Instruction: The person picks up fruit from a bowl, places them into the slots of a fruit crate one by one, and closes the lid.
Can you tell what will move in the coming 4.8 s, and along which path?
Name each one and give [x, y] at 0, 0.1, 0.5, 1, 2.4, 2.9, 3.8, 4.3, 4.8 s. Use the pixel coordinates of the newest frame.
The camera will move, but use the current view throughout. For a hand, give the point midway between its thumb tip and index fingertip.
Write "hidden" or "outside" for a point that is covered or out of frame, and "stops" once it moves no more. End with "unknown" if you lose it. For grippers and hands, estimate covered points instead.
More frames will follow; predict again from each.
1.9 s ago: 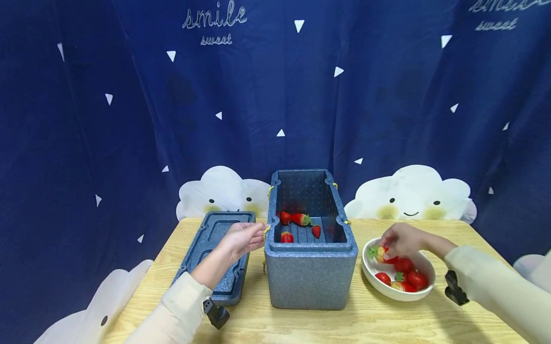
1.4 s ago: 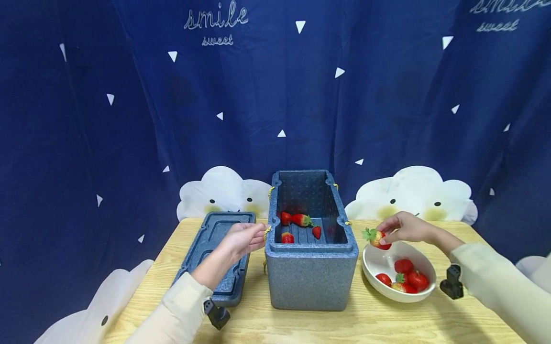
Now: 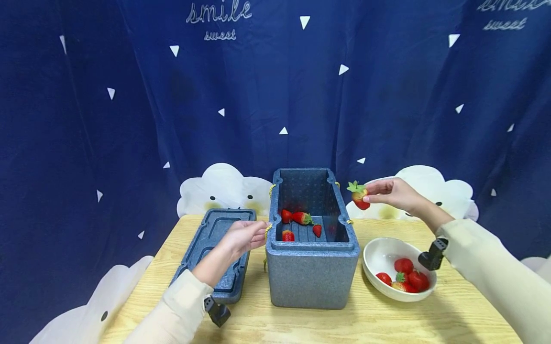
large strawberry with green leafy top: [361, 198] [359, 196] [351, 186] [342, 176] [306, 162] [298, 159] [301, 186] [296, 206] [292, 225]
right hand: [366, 195] [364, 193] [357, 182] [347, 171] [312, 158] [303, 155] [302, 185] [306, 186] [324, 184]

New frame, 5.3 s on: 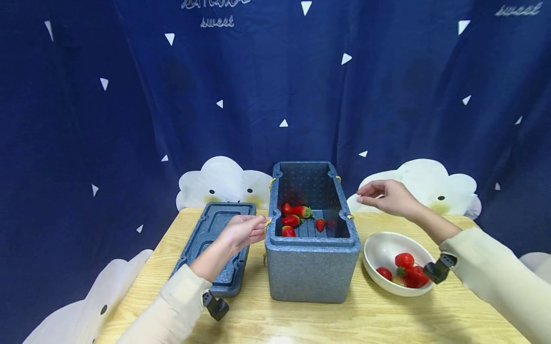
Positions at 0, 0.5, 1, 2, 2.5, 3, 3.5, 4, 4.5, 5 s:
plain red strawberry: [384, 273] [384, 273] [384, 273] [379, 259] [379, 260] [378, 262] [379, 254] [373, 242] [370, 226] [366, 209]
right hand: [360, 198] [377, 249] [382, 273] [378, 258] [378, 259] [379, 261] [379, 254] [374, 242] [372, 224] [368, 207]

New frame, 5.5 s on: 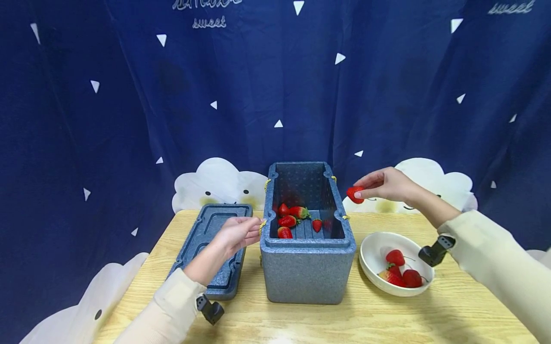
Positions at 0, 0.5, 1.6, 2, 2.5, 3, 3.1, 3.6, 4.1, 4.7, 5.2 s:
plain red strawberry: [356, 194] [344, 183] [309, 159] [302, 156] [293, 159] [291, 176] [293, 179] [304, 234] [304, 234] hidden hidden
right hand: [358, 192] [347, 179] [316, 156] [308, 152] [299, 156] [297, 173] [299, 176] [308, 178] [341, 184] [376, 238] [385, 268]

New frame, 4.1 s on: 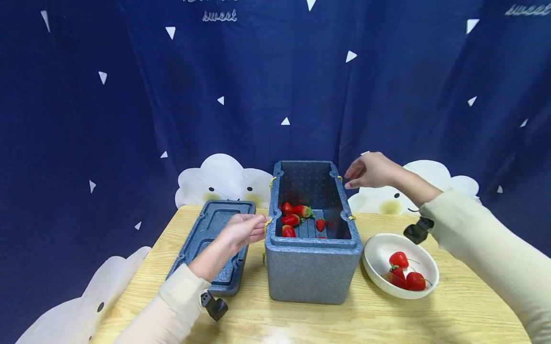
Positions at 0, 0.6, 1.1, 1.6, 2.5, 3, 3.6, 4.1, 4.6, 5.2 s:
red fruit with yellow top and thin stem: [394, 279] [394, 279] [394, 279] [396, 282] [385, 271] [386, 273] [385, 273] [386, 262] [384, 249] [378, 226]
right hand: [349, 184] [382, 240] [391, 271] [396, 284] [383, 272] [386, 273] [382, 273] [385, 258] [382, 244] [377, 221]

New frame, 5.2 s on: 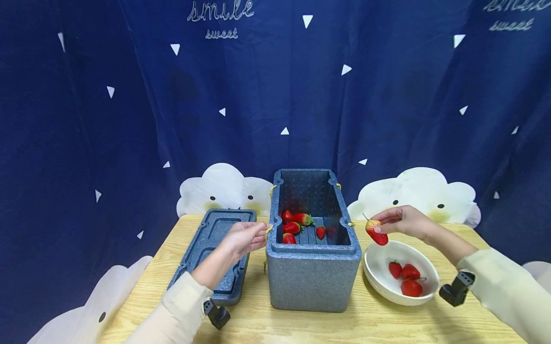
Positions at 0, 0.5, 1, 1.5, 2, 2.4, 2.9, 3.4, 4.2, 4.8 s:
red fruit with yellow top and thin stem: [376, 231] [370, 218] [362, 206] [352, 196] [339, 187] [328, 182] [312, 175] [300, 172] [303, 193] [302, 196]
right hand: [376, 226] [371, 212] [363, 201] [353, 190] [340, 181] [329, 175] [312, 169] [301, 166] [301, 189] [300, 194]

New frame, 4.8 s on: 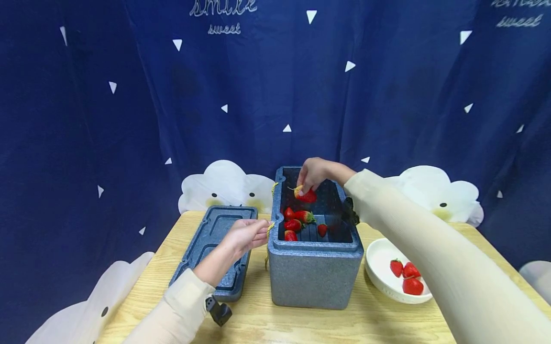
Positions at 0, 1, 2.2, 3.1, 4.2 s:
red fruit with yellow top and thin stem: [305, 194] [310, 230] stops
right hand: [302, 192] [352, 198] unknown

